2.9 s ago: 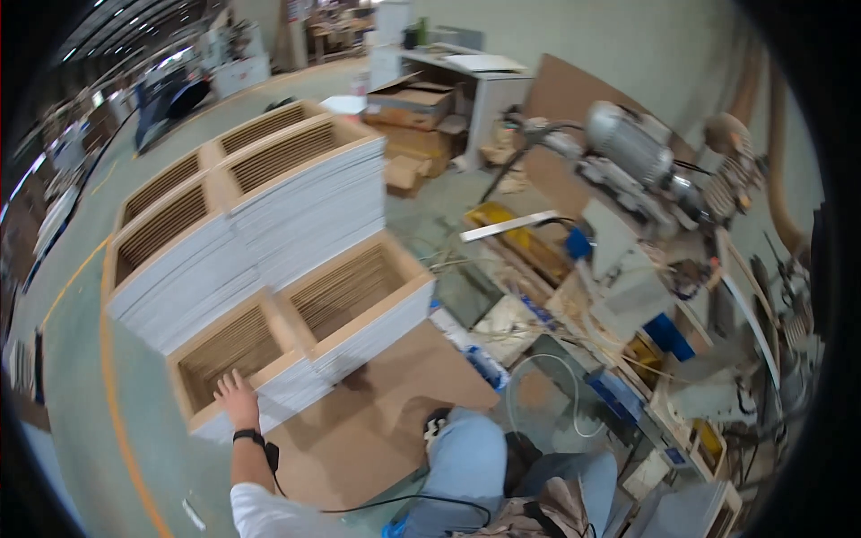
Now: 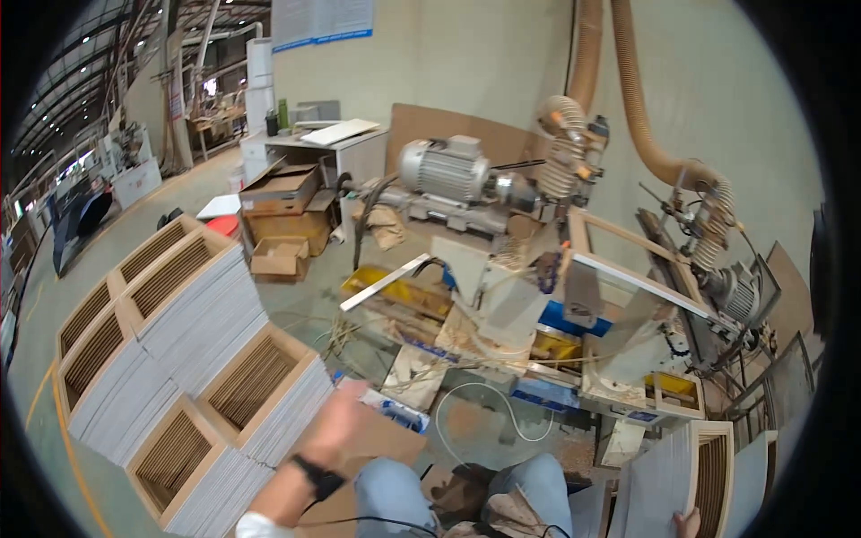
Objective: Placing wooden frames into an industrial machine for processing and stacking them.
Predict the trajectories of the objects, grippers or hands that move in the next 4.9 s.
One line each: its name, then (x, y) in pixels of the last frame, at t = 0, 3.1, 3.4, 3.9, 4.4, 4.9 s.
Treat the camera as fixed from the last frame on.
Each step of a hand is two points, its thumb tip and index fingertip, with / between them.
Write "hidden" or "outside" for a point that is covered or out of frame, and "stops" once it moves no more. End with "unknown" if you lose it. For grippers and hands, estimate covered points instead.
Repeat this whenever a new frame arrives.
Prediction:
white-edged wooden frame: (710, 482) (643, 258) (646, 345) (323, 450) (178, 469) (176, 448)
white-edged wooden frame: hidden (754, 382) (674, 282) (619, 271) (632, 258) (648, 257)
left hand: (379, 409)/(373, 395) (651, 302)/(644, 280) (652, 418)/(639, 387) (338, 511)/(317, 496) (212, 495)/(194, 493) (200, 485)/(177, 468)
right hand: (678, 519)/(691, 516) (740, 467)/(749, 446) (715, 335)/(709, 315) (666, 293)/(660, 284) (662, 332)/(660, 306) (705, 434)/(716, 420)

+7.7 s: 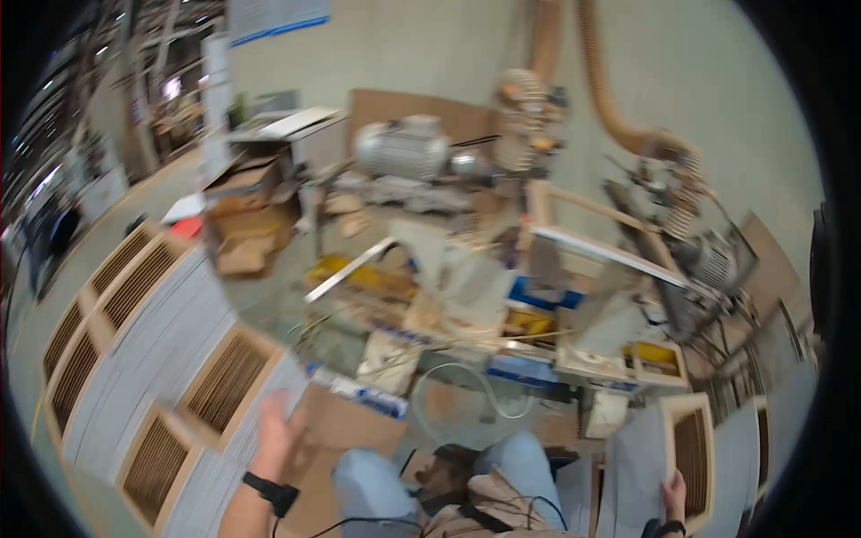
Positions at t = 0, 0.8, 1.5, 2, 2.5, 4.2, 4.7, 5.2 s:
white-edged wooden frame: (608, 235) (596, 358) (294, 383) (240, 384) (237, 378) (236, 372) hidden hidden
white-edged wooden frame: (689, 460) (659, 251) (612, 223) (621, 234) (629, 243) (323, 405) (248, 381) (235, 384)
white-edged wooden frame: hidden hidden hidden hidden (689, 465) (613, 244) (620, 223) (630, 246)
left hand: (305, 423)/(290, 400) (596, 440)/(592, 406) (321, 411)/(304, 407) (273, 401)/(256, 401) (264, 410)/(236, 396) (345, 454)/(323, 440) (278, 395)/(262, 399) (269, 398)/(250, 381)
right hand: (607, 475)/(632, 455) (680, 297)/(672, 271) (656, 255)/(649, 248) unknown

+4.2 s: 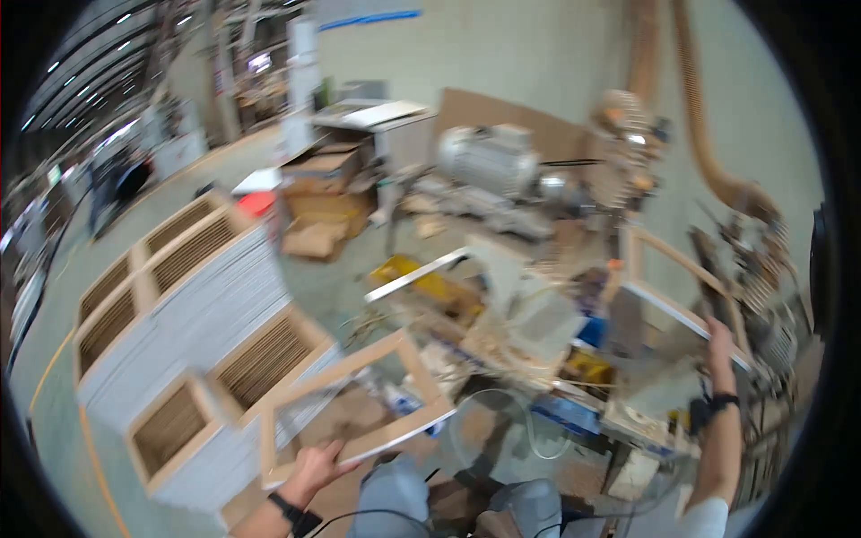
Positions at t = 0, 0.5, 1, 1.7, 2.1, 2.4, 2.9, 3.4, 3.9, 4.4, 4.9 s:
white-edged wooden frame: (352, 408) (283, 363) (270, 362) (257, 353) (257, 353) (257, 353) (257, 353) hidden hidden hidden hidden
white-edged wooden frame: (686, 293) (698, 271) (703, 299) (674, 298) (590, 444) (399, 425) (275, 367) (268, 350) (322, 403) stops
white-edged wooden frame: hidden hidden (695, 527) (770, 456) (706, 319) (684, 292) (671, 268) (693, 296) (693, 296) (687, 356) (464, 434)
white-edged wooden frame: hidden hidden hidden hidden hidden hidden hidden (686, 512) outside (795, 354) (690, 296)
left hand: (360, 466)/(341, 446) (309, 386)/(292, 386) (299, 386)/(283, 366) (698, 356)/(686, 328) (544, 534)/(550, 505) (385, 485)/(372, 466) (313, 397)/(296, 393) (296, 386)/(275, 370) (646, 435)/(662, 402) (687, 421)/(674, 391) (418, 501)/(413, 480)
right hand: (711, 326)/(707, 319) (722, 361)/(730, 333) unknown

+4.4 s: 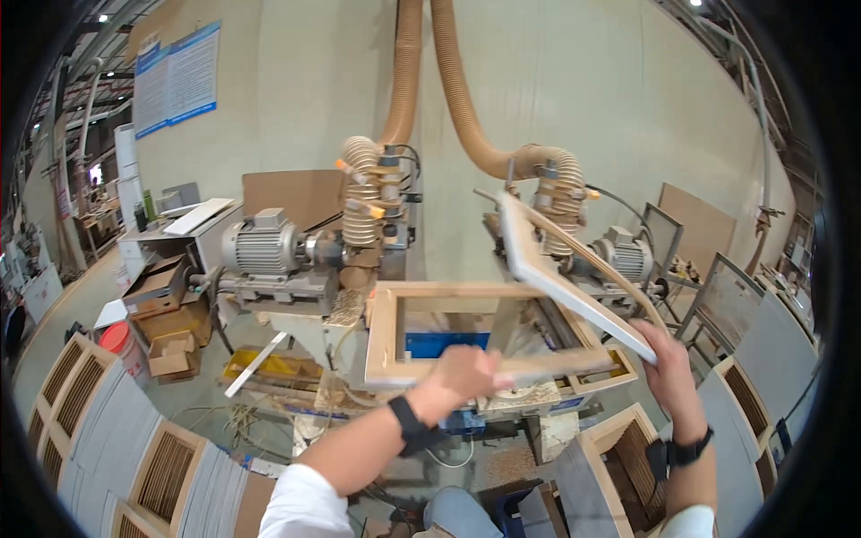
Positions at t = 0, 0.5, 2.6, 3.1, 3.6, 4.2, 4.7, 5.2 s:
white-edged wooden frame: (478, 334) (314, 472) (166, 467) stops
white-edged wooden frame: (581, 276) (476, 280) (480, 272) (480, 272) (464, 303) (235, 499) hidden outside
white-edged wooden frame: hidden hidden hidden (642, 461) (618, 312) (475, 282) (473, 271) (474, 278)
left hand: (512, 385)/(487, 366) outside/(307, 524) (204, 492)/(184, 486) (401, 440)/(397, 415) (496, 346)/(473, 327) outside unknown
right hand: (649, 357)/(642, 334) (519, 307)/(505, 298) unknown

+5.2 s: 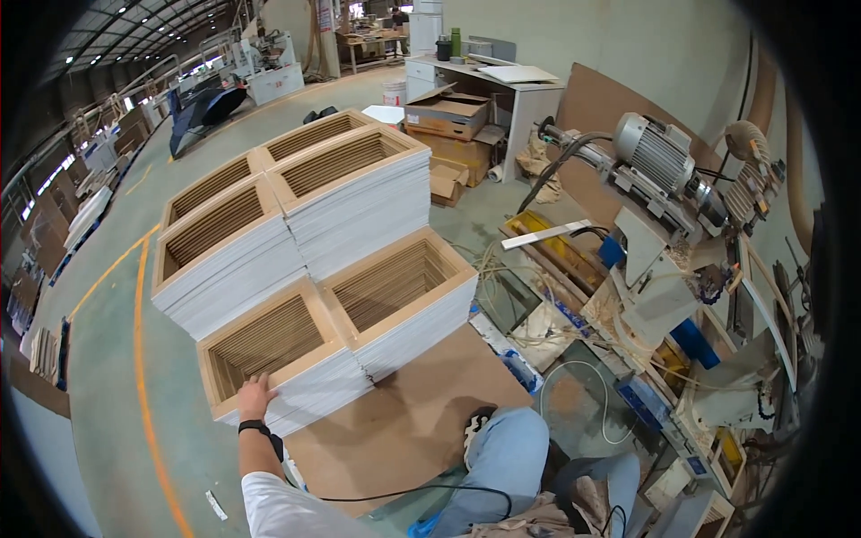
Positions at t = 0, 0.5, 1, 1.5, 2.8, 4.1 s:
white-edged wooden frame: (266, 346) (537, 414) (537, 414) (537, 414) hidden hidden
white-edged wooden frame: (764, 309) (764, 309) (759, 310) (667, 412) (286, 335) (442, 388)
white-edged wooden frame: (713, 518) outside hidden (770, 315) (777, 313) (633, 405)
white-edged wooden frame: hidden hidden outside outside outside (782, 322)
left hand: (279, 394)/(266, 377) (561, 358)/(563, 333) (768, 354)/(765, 331) (614, 485)/(614, 452) (288, 378)/(277, 358) (631, 488)/(631, 460)
right hand: (705, 523)/(721, 516) outside unknown

